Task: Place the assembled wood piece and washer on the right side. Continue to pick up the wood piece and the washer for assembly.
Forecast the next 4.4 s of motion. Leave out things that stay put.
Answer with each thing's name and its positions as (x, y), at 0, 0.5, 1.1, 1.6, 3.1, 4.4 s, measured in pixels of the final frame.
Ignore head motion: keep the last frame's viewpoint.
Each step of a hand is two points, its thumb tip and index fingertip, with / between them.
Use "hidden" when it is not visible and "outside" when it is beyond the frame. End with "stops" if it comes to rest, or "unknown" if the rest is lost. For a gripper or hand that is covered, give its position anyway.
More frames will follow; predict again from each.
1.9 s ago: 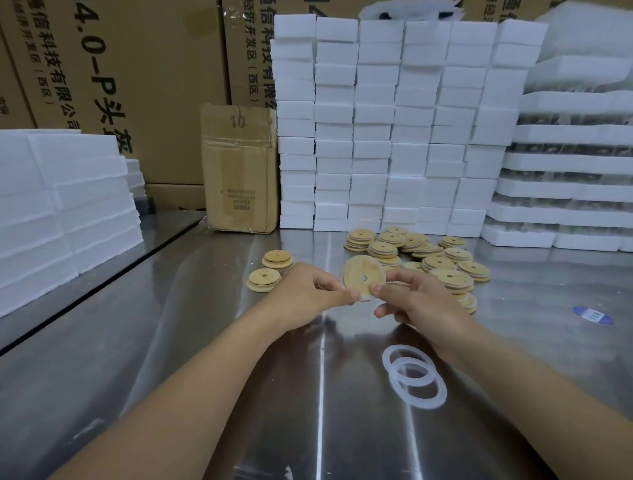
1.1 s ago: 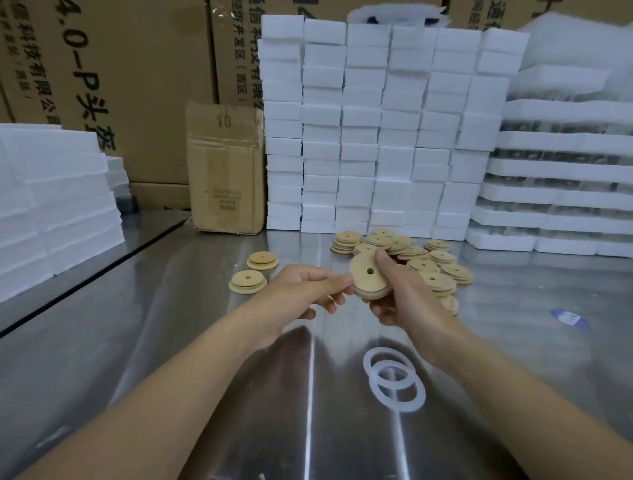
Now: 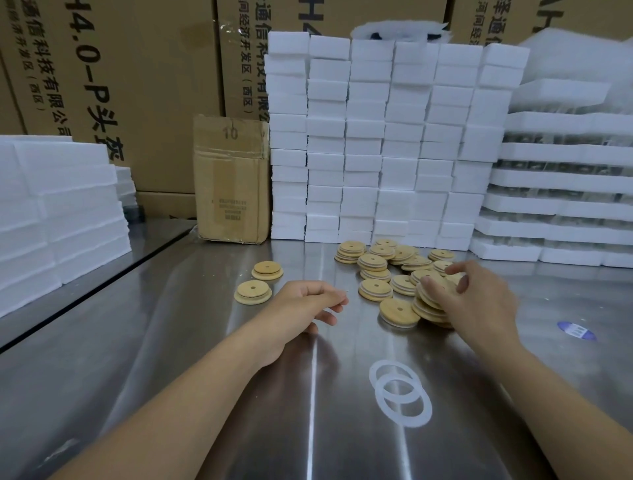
round wooden lid with center hole: (253, 291) (253, 291) (253, 291) (261, 293) (354, 319) (349, 320)
translucent white ring washer: (395, 381) (395, 381) (395, 381) (395, 381) (359, 315) (357, 316)
left hand: (342, 291)/(348, 302) (343, 293)/(349, 304) (324, 285)/(330, 292) (280, 296)/(282, 282) (353, 297)/(366, 287) (352, 300)/(363, 289)
right hand: (423, 275)/(446, 273) (430, 269)/(436, 286) (434, 270)/(434, 271) (377, 330)/(378, 332) (370, 298)/(373, 292) (374, 308)/(374, 312)

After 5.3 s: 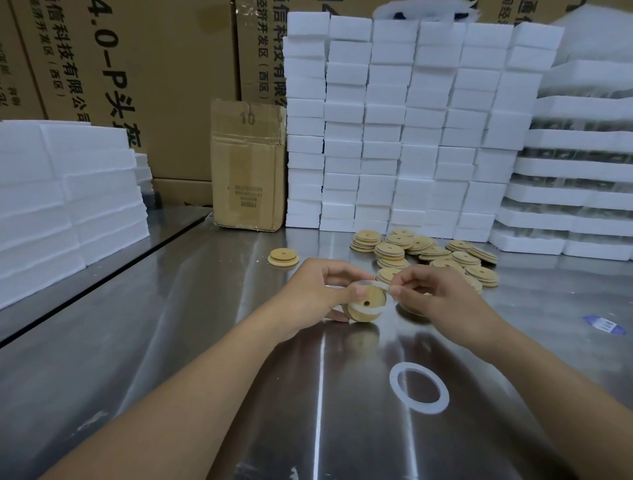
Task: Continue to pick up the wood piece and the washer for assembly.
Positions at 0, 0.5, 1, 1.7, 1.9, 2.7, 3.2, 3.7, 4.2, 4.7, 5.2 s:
round wooden lid with center hole: (366, 302) (366, 305) (365, 307) (366, 308) (367, 308) (357, 307) (354, 311) (370, 296) (371, 301) (371, 295) (373, 273)
translucent white ring washer: (369, 297) (368, 304) (364, 305) (366, 306) (367, 306) (357, 307) (357, 312) (369, 294) (369, 299) (371, 295) (373, 273)
left hand: (367, 288)/(370, 281) (362, 288)/(360, 287) (351, 291)/(351, 294) (356, 293)/(353, 294) (355, 295)/(353, 294) (362, 292)/(359, 280) (359, 292)/(368, 285) (369, 287)/(374, 265) (372, 286)/(374, 271) (371, 285)/(374, 267) (366, 264)/(366, 250)
right hand: (392, 289)/(394, 296) (386, 293)/(390, 300) (382, 292)/(388, 301) (382, 293)/(384, 302) (384, 292)/(386, 301) (373, 298)/(378, 304) (376, 317)/(381, 325) (380, 286)/(386, 290) (385, 281)/(389, 292) (386, 281)/(390, 292) (396, 265)/(397, 275)

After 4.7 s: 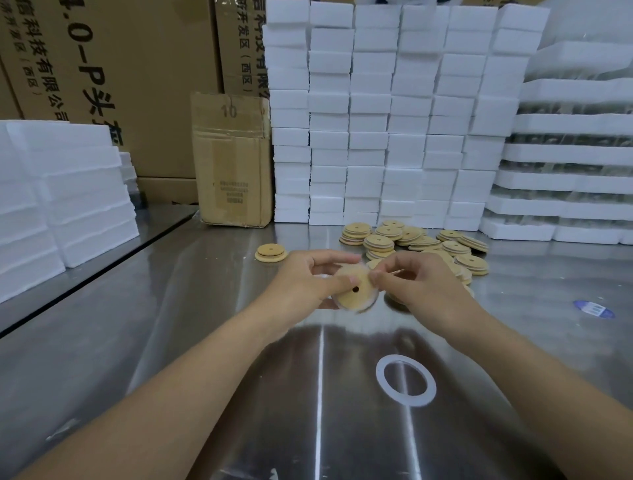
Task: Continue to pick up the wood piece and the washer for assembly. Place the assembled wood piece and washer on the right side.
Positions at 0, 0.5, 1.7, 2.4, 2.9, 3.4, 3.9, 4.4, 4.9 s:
round wooden lid with center hole: (355, 288) (357, 265) (358, 272) (351, 262) (364, 255) (445, 249) (406, 251) stops
round wooden lid with center hole: (271, 252) (271, 252) (271, 252) (271, 252) (271, 252) (271, 252) (271, 252) (278, 260) (325, 269)
translucent white ring washer: (356, 288) (358, 265) (358, 272) (352, 262) (364, 255) (445, 252) (406, 252) stops
translucent white ring washer: (405, 380) (405, 380) (405, 380) (405, 380) (405, 380) (405, 380) (405, 380) (405, 380) (393, 365)
left hand: (356, 277)/(359, 259) (351, 256)/(350, 242) (360, 272)/(358, 247) (350, 253)/(344, 237) (343, 247)/(339, 247) (289, 258)/(300, 248) (285, 264)/(273, 261) (286, 260)/(274, 260) (336, 286)/(321, 247)
right hand: (372, 273)/(376, 284) (382, 256)/(383, 266) (379, 262)/(380, 271) (372, 260)/(371, 264) (378, 258)/(383, 247) (461, 236)/(469, 248) (445, 251)/(448, 250) (392, 333)/(393, 325) (387, 341)/(383, 335)

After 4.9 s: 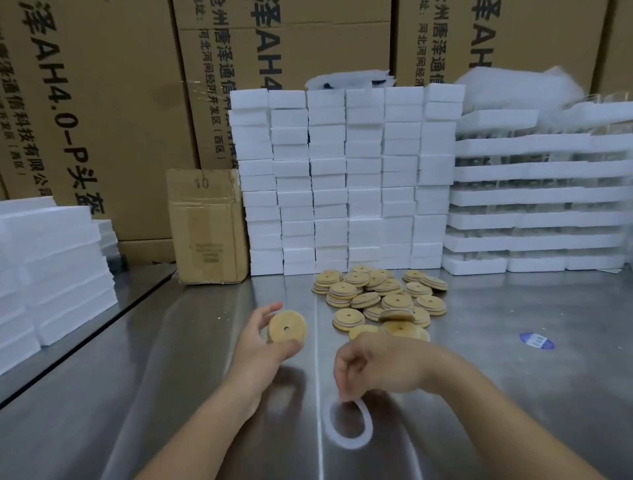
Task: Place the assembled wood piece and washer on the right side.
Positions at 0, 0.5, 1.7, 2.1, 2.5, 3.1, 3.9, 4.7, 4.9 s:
round wooden lid with center hole: (287, 329) (320, 343) (315, 344) (314, 347) (318, 334) (314, 333) (308, 330) (310, 337) (313, 338)
translucent white ring washer: (348, 421) (325, 349) (315, 343) (314, 346) (319, 333) (316, 333) (312, 328) (312, 335) (315, 336)
left hand: (301, 343)/(285, 306) (320, 344)/(333, 321) (323, 345)/(326, 321) (321, 329)/(320, 325) (316, 320)/(317, 318) (312, 309)/(309, 306) (311, 310)/(313, 306) (308, 309)/(309, 307) (320, 323)/(318, 310)
right hand: (344, 396)/(340, 391) (327, 332)/(331, 334) (331, 346)/(338, 349) (327, 330)/(332, 336) (337, 319)/(337, 329) (333, 313)/(334, 325) (331, 313)/(332, 327) (330, 317)/(335, 333) (331, 315)/(336, 330)

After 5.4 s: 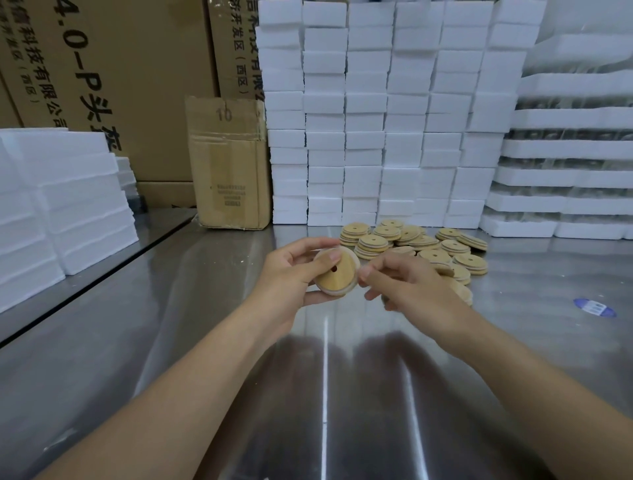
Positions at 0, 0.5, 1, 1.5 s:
round wooden lid with center hole: (335, 270) (428, 245) (436, 259) (437, 266)
translucent white ring washer: (337, 271) (428, 247) (436, 261) (437, 268)
left hand: (337, 256)/(339, 248) (337, 258)/(338, 249) (327, 271)/(338, 266) (329, 275)/(337, 272)
right hand: (360, 269)/(364, 282) (437, 230)/(447, 228) (443, 251)/(448, 276) (418, 260)/(447, 270)

